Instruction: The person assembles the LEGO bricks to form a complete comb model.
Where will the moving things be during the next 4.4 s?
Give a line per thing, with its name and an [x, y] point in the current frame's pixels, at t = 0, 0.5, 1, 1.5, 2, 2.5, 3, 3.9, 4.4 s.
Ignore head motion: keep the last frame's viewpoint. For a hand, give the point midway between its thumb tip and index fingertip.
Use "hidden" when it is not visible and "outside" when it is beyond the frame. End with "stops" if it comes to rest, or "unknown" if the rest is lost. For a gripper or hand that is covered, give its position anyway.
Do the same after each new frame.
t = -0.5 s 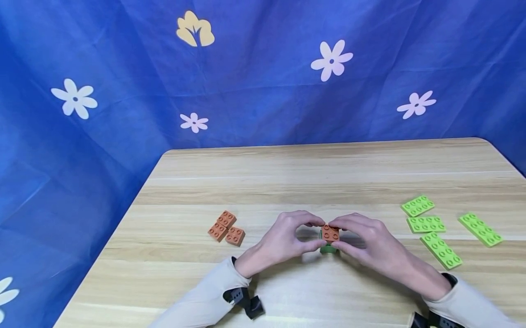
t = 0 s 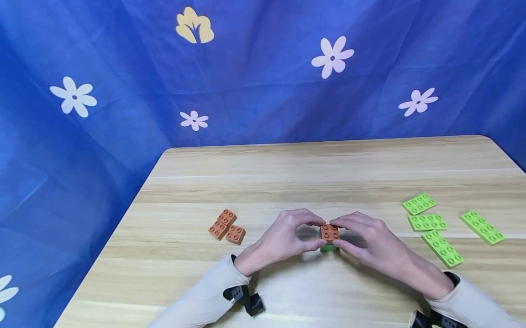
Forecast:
right hand: [318, 235] [317, 235] [317, 235] [317, 234] [318, 234] [318, 234] [347, 226] [427, 216] [470, 219]

